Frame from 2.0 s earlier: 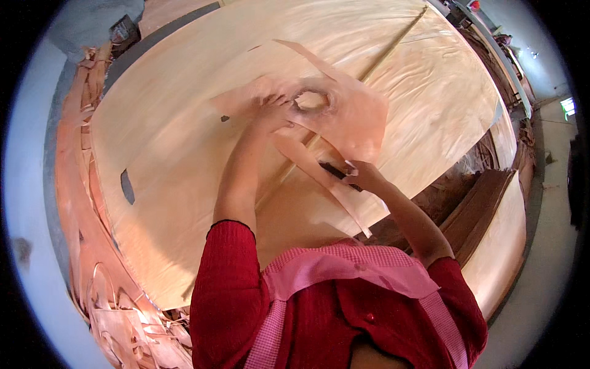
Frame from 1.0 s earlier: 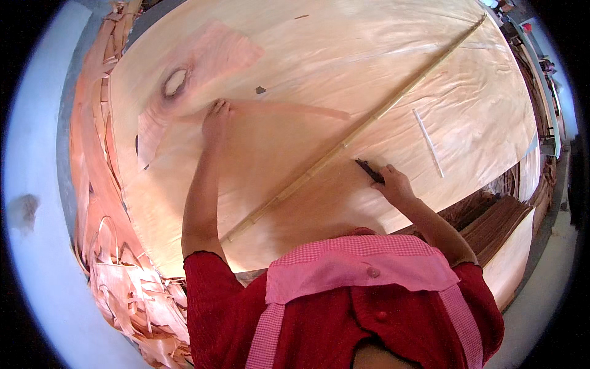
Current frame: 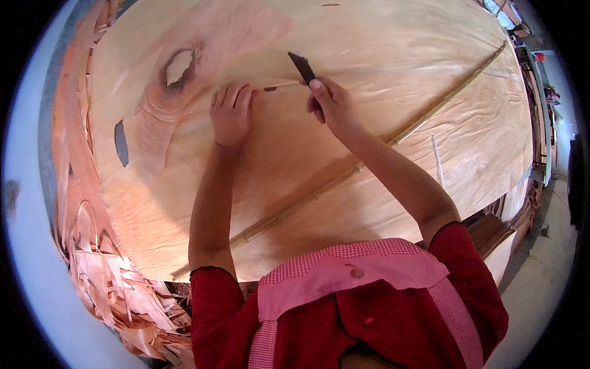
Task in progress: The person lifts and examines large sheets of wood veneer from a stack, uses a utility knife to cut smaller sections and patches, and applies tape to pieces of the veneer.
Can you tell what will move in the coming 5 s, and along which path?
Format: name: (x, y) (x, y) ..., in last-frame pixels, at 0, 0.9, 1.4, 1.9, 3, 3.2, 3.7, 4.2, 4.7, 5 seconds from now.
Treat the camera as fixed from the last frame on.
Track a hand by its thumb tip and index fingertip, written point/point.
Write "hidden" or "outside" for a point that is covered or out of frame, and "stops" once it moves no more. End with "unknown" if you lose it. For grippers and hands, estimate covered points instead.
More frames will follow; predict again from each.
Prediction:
black utility knife: (309, 77) (285, 95) (287, 72) (309, 97) (429, 149) (435, 149) (311, 94) (315, 109) (338, 99) (279, 94)
narrow veneer strip: (286, 85) (287, 89) (284, 85) (298, 90) (280, 190) stops
white tape strip: (438, 161) (438, 161) (438, 161) hidden (431, 140) (431, 141) (309, 128) (310, 128) (337, 119) (282, 118)
left hand: (253, 95)/(251, 89) (250, 101)/(243, 90) (269, 91)/(233, 79) (265, 93)/(251, 84) (264, 105)/(261, 89) (274, 106)/(272, 87) (284, 106)/(284, 87) (282, 107)/(286, 86) (286, 113)/(286, 86) (265, 106)/(250, 77)
right hand: (310, 85)/(304, 89) (278, 95)/(262, 84) (292, 71)/(274, 70) (315, 101)/(310, 90) (424, 154)/(424, 153) (427, 154)/(433, 156) (290, 99)/(297, 105) (298, 108)/(297, 117) (323, 103)/(325, 110) (262, 98)/(267, 103)

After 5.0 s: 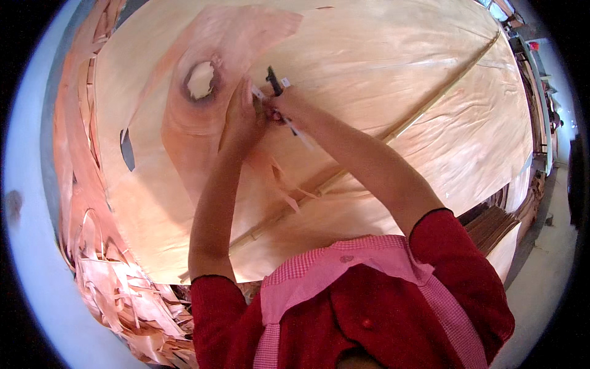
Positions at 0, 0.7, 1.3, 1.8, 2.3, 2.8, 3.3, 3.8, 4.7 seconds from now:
black utility knife: (280, 96) (398, 143) (369, 155) (366, 168) (365, 115) (335, 78) (328, 74) (257, 63) (264, 45)
veneer piece with knot hole: (207, 72) (207, 72) (207, 72) (207, 72) (179, 114) (226, 91) (272, 111) (274, 116) (277, 120)
white tape strip: (284, 118) (394, 163) hidden hidden (361, 149) stops
long bamboo stick: (360, 159) (360, 159) (379, 151) (369, 191) (411, 147) stops
left hand: (267, 108)/(252, 80) (246, 182)/(239, 164) (198, 229)/(179, 220) (163, 212)/(146, 204) (217, 108)/(211, 93) (254, 109)/(253, 100) (277, 85)/(271, 65) (248, 74)/(238, 62) (263, 63)/(221, 62)
right hand: (265, 100)/(269, 104) (383, 148)/(384, 150) (370, 158)/(365, 153) (358, 176)/(358, 172) (360, 121)/(369, 120) (328, 81)/(328, 77) (314, 67)/(313, 73) (259, 69)/(254, 62) (264, 50)/(251, 55)

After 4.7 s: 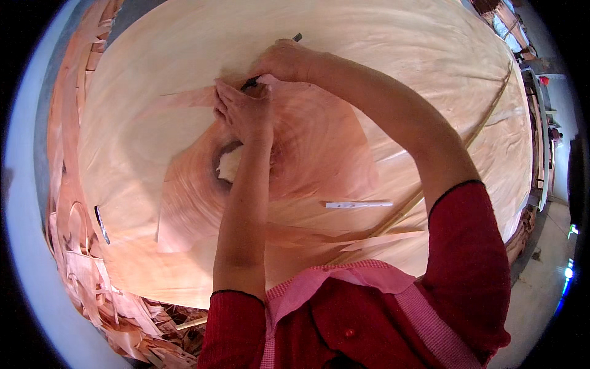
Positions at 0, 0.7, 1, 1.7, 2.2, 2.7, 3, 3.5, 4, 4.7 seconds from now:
black utility knife: (267, 66) (327, 77) (330, 87) (306, 252) (372, 190) (331, 233) (365, 195) (335, 92) (312, 88) (322, 115)
veneer piece with knot hole: (273, 152) (273, 147) (279, 151) (259, 245) (270, 212) (247, 231) stops
white tape strip: (359, 205) (359, 205) (359, 205) (359, 205) (359, 205) (359, 205) (349, 199) (308, 92) (289, 79) (297, 100)
small veneer sliver: hidden hidden hidden (275, 76) (272, 88) (278, 81) (280, 77) (281, 80) (272, 75) (282, 73)
left hand: (264, 88)/(216, 83) (262, 85)/(242, 66) (271, 87)/(270, 84) (274, 88)/(264, 82) (281, 101)/(272, 82) (283, 101)/(273, 82) (283, 101)/(273, 82) (282, 93)/(280, 83) (275, 89)/(276, 82) (277, 85)/(284, 72)
right hand: (267, 73)/(252, 76) (324, 80)/(330, 76) (329, 91)/(334, 87) (307, 253)/(302, 239) (360, 202)/(365, 181) (330, 237)/(327, 230) (362, 201)/(369, 196) (313, 84)/(312, 84) (293, 81)/(285, 72) (302, 109)/(301, 111)

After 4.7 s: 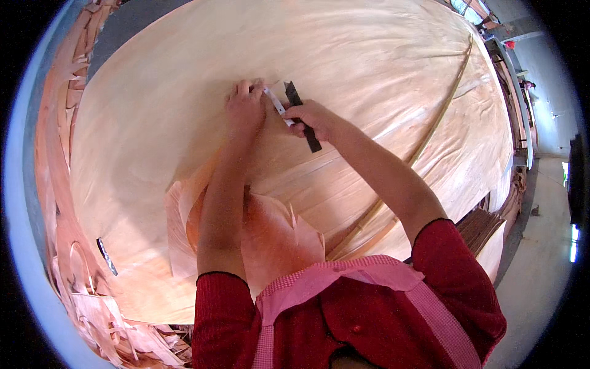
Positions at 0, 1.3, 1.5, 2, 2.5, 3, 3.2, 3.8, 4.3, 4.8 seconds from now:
black utility knife: (302, 116) (270, 106) (258, 99) (451, 203) (458, 214) (473, 220) (478, 202) (485, 198) (485, 196) (476, 176)
white tape strip: (278, 106) (250, 101) (255, 93) hidden hidden hidden hidden (489, 192) (487, 194) hidden
small veneer sliver: (262, 84) hidden hidden (256, 98) hidden hidden hidden hidden hidden hidden
left hand: (258, 96)/(262, 83) (248, 119)/(243, 101) (244, 125)/(240, 106) (285, 181)/(271, 150) (286, 165)/(266, 144) (437, 187)/(441, 169) (441, 172)/(443, 157) (445, 173)/(445, 160) (472, 187)/(478, 175) (477, 182)/(480, 177)
right hand: (284, 113)/(283, 115) (248, 107)/(249, 105) (248, 108)/(253, 108) (447, 194)/(449, 188) (458, 207)/(456, 206) (475, 214)/(473, 214) (482, 196)/(481, 196) (486, 192)/(484, 191) (484, 195)/(482, 195) (475, 179)/(474, 182)

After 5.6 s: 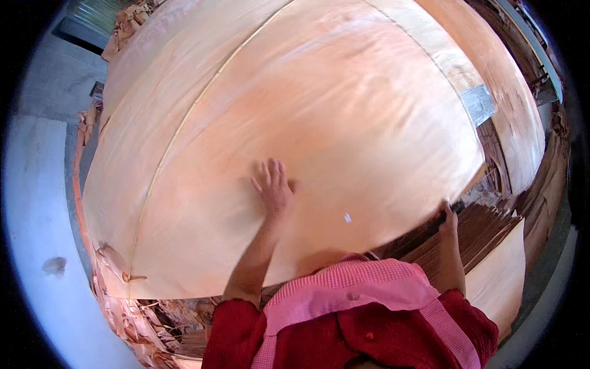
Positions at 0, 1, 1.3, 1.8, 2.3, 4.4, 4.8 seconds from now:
black utility knife: (446, 210) (279, 46) (243, 49) (262, 44) (326, 118) (142, 273) (99, 206)
veneer piece with knot hole: (114, 263) (114, 263) (114, 263) (114, 263) (114, 263) (124, 332) (121, 317)
white tape strip: hidden (263, 48) (235, 54) hidden hidden hidden hidden
large pale veneer sheet: (267, 148) (116, 224) stops
left hand: (298, 182)/(281, 163) (234, 77)/(225, 68) (229, 62)/(227, 57) (208, 74)/(204, 68) (211, 219)/(193, 227) (129, 325)/(128, 325) (128, 317)/(127, 317)
right hand: (446, 201)/(443, 206) (261, 49)/(267, 53) (231, 51)/(239, 56) (256, 49)/(263, 46) (331, 121)/(316, 106) (142, 273)/(142, 271) (99, 210)/(99, 203)

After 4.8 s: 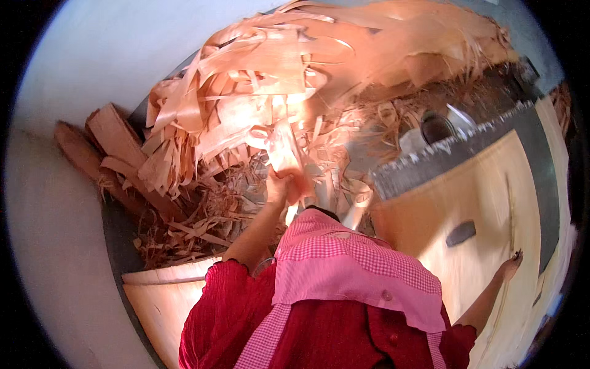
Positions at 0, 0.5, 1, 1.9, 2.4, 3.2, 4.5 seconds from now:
black utility knife: (517, 256) (462, 174) (343, 82) (401, 134) (401, 101) (413, 116) (430, 63)
veneer piece with knot hole: (286, 157) (271, 73) (319, 71) outside (257, 10) (234, 42) (234, 42)
long reddish veneer offcut: hidden hidden hidden (377, 63) (377, 63) (377, 63) (424, 52)
left hand: (289, 177)/(282, 165) (267, 99)/(263, 86) (298, 65)/(307, 72) outside (226, 33)/(224, 32) (306, 57)/(307, 53) (407, 41)/(410, 43)
right hand: (514, 252)/(518, 251) (361, 111)/(364, 105) (335, 75)/(338, 78) (394, 129)/(394, 131) (394, 99)/(393, 103) (406, 111)/(404, 116) (425, 60)/(427, 65)

